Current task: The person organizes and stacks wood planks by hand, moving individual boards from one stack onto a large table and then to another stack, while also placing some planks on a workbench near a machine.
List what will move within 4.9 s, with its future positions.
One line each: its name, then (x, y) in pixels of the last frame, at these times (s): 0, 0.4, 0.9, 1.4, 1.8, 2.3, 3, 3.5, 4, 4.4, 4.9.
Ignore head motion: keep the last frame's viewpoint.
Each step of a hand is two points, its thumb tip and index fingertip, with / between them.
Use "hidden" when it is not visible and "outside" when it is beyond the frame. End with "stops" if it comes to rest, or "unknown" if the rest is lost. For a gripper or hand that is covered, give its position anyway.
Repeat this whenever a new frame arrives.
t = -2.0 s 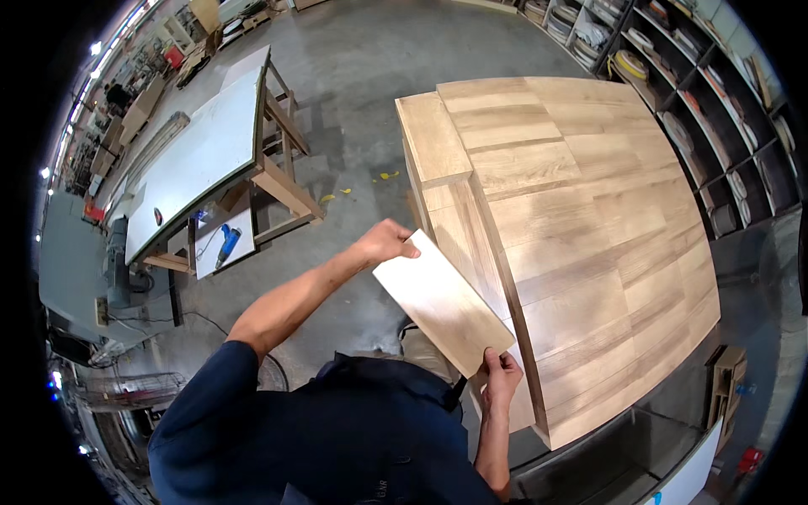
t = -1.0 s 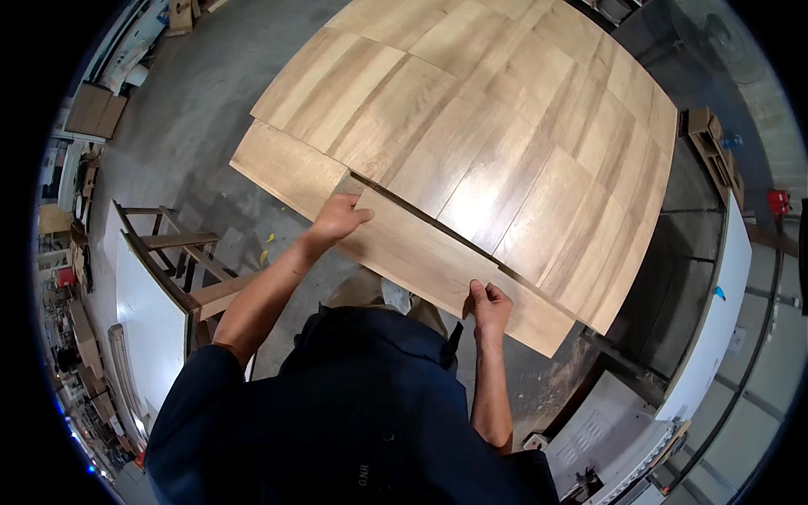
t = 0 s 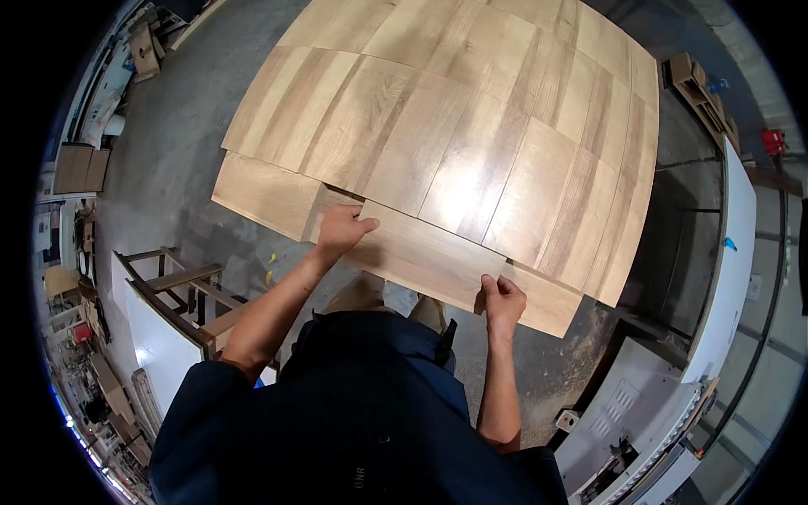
light wood plank bundle: (423, 255) (424, 254) (433, 253) (431, 252) (400, 241) (400, 243) (401, 240) (399, 240) (398, 240) (404, 239) (397, 239)
left hand: (373, 223)/(361, 226) (370, 236)/(368, 227) (372, 239)/(367, 230) (375, 250)/(368, 240) (346, 240)/(335, 224) (344, 260)/(354, 261) (337, 259)/(317, 245) (339, 251)/(339, 243) (342, 255)/(346, 254) (351, 247)/(363, 254) (341, 285)/(352, 288)
right hand: (488, 277)/(488, 287) (492, 276)/(491, 286) (491, 274)/(493, 290) (497, 274)/(500, 291) (467, 261)/(472, 281) (472, 263)/(474, 279) (471, 261)/(472, 276) (465, 265)/(464, 275) (474, 265)/(473, 280) (477, 264)/(473, 279) (486, 288)/(494, 284)

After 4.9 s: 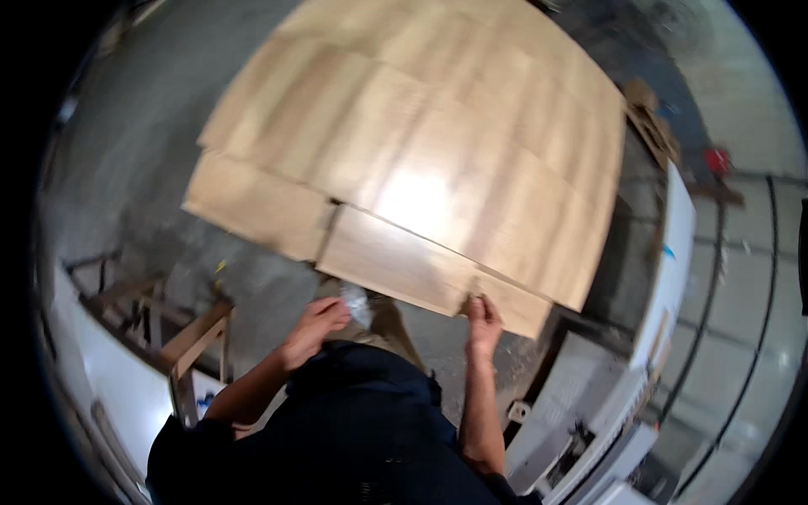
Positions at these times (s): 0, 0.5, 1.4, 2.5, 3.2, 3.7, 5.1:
light wood plank with knot: hidden hidden (655, 380) (651, 335) (572, 402) (469, 394) (258, 202)
light wood plank: hidden (664, 340) (664, 340) (652, 360) (590, 407) (539, 385) (435, 286)
left hand: (342, 304)/(349, 306) (443, 347)/(444, 343) (641, 326)/(641, 320) (633, 315)/(637, 304) (525, 400)/(516, 391) (422, 402)/(417, 390) (221, 206)/(228, 211)
right hand: (476, 300)/(480, 295) (513, 369)/(513, 364) (629, 367)/(626, 371) (638, 359)/(635, 348) (588, 383)/(577, 360) (548, 362)/(535, 341) (495, 348)/(486, 325)

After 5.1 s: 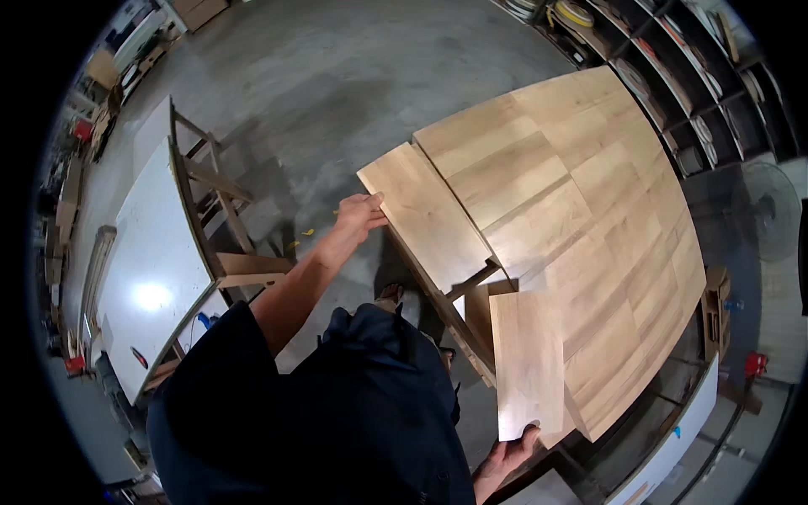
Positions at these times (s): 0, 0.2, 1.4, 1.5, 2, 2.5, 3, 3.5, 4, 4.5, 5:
light wood plank with knot: (424, 215) (431, 214) (438, 223) stops
light wood plank: (528, 364) (522, 366) (519, 391) (519, 391) (521, 419) (510, 369) (506, 333) (511, 332) (512, 337) (531, 359) (531, 359)
left hand: (389, 193)/(389, 201) (396, 208)/(392, 224) (419, 175)/(396, 162) (420, 175)/(397, 162) (459, 259)/(460, 223) (454, 330)/(461, 327) (452, 301)/(448, 304) (452, 307)/(443, 305) (472, 305)/(471, 275) (499, 341)/(516, 320) (544, 473)/(549, 468)
right hand: (534, 433)/(533, 414) (527, 434)/(526, 415) (499, 450)/(516, 442) (498, 451)/(515, 443) (521, 482)/(525, 463) (528, 410)/(532, 400) (533, 372)/(537, 369) (535, 373)/(539, 370) (531, 371)/(530, 367) (529, 395)/(529, 388) (508, 500)/(507, 496)

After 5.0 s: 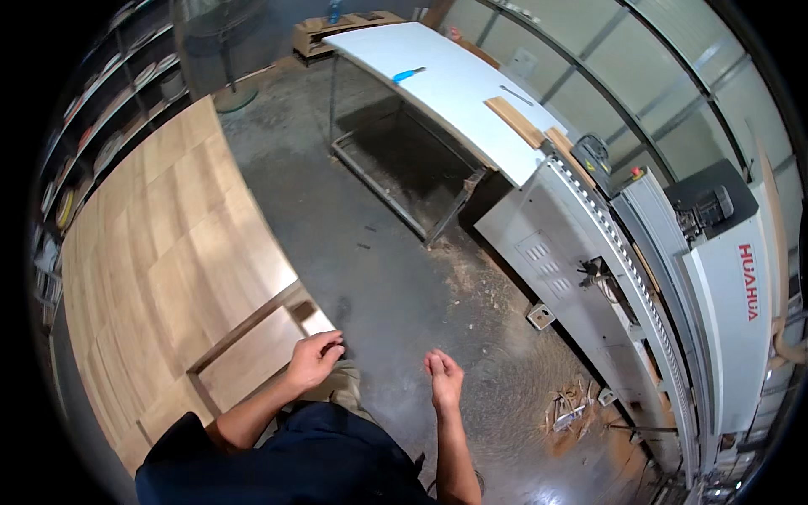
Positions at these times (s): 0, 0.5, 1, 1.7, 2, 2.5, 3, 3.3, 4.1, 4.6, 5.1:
stack of short wood planks: (515, 121) (515, 121) (515, 121) (520, 130) (514, 130) (526, 134) (514, 131) (511, 130) (503, 119) stops
left hand: (340, 349)/(340, 336) (433, 255)/(432, 247) (462, 155)/(458, 152) (492, 111)/(482, 105) (490, 118)/(484, 109) (495, 119)/(486, 114) (491, 116)/(486, 112) (492, 116)/(487, 117) (470, 111)/(470, 99) (472, 108)/(471, 96) (470, 120)/(462, 107)
right hand: (434, 356)/(432, 351) (507, 268)/(503, 269) (552, 157)/(539, 160) (498, 122)/(490, 123) (547, 160)/(537, 162) (515, 137)/(510, 136) (533, 158)/(539, 163) (532, 157)/(531, 161) (516, 156)/(529, 157) (521, 162)/(525, 162) (530, 161)/(533, 167)

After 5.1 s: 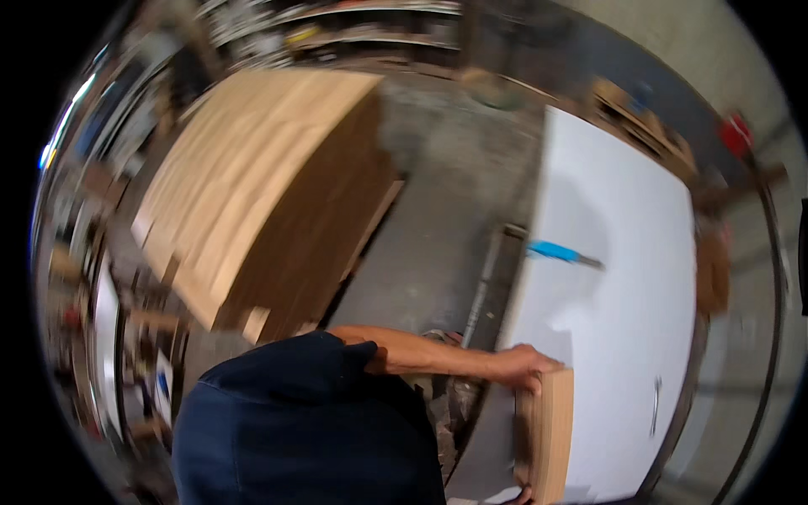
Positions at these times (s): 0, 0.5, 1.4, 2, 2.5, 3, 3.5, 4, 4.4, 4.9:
stack of short wood planks: (549, 436) (314, 412) (197, 309) stops
left hand: (535, 395)/(560, 368) (310, 387)/(303, 355) (197, 287)/(199, 285) (200, 291)/(202, 286) (175, 287)/(181, 291) (180, 273)/(188, 280) (156, 264)/(158, 259) (161, 267)/(166, 263) stops
right hand: (529, 488)/(528, 491) (435, 423)/(448, 412) (242, 329)/(247, 333) (248, 331)/(257, 332) (254, 331)/(263, 334) (263, 333)/(280, 331) (177, 314)/(186, 303) (184, 298)/(189, 298) stops

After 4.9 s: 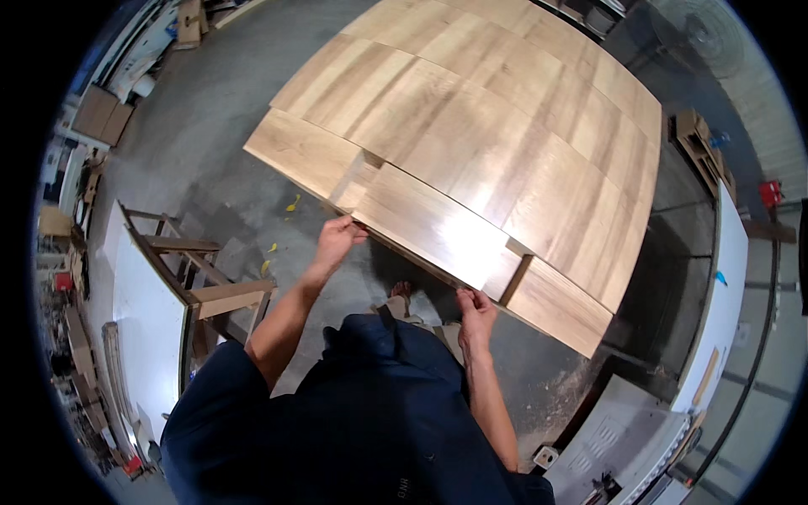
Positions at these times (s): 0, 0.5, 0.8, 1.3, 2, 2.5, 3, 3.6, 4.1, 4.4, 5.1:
stack of short wood planks: (559, 307) (559, 307) (559, 307) (559, 307) (559, 307) (559, 307) (559, 307) (559, 307) (554, 303) (543, 298) (539, 298)
left hand: (356, 228)/(368, 219) (362, 227)/(368, 217) (366, 232)/(362, 213) (264, 166)/(255, 168) (267, 151)/(269, 149) (267, 151)/(268, 148) (307, 211)/(313, 219) (388, 244)/(389, 245) (500, 308)/(488, 285) (486, 295)/(480, 278) (483, 292)/(475, 278)
right hand: (461, 292)/(462, 289) (463, 285)/(464, 282) (482, 284)/(485, 278) (487, 276)/(486, 274) (490, 277)/(490, 284) (489, 278)/(490, 275) (479, 276)/(482, 272) (509, 299)/(524, 289) (584, 324)/(580, 318) (576, 320)/(572, 312) (575, 319)/(571, 311)

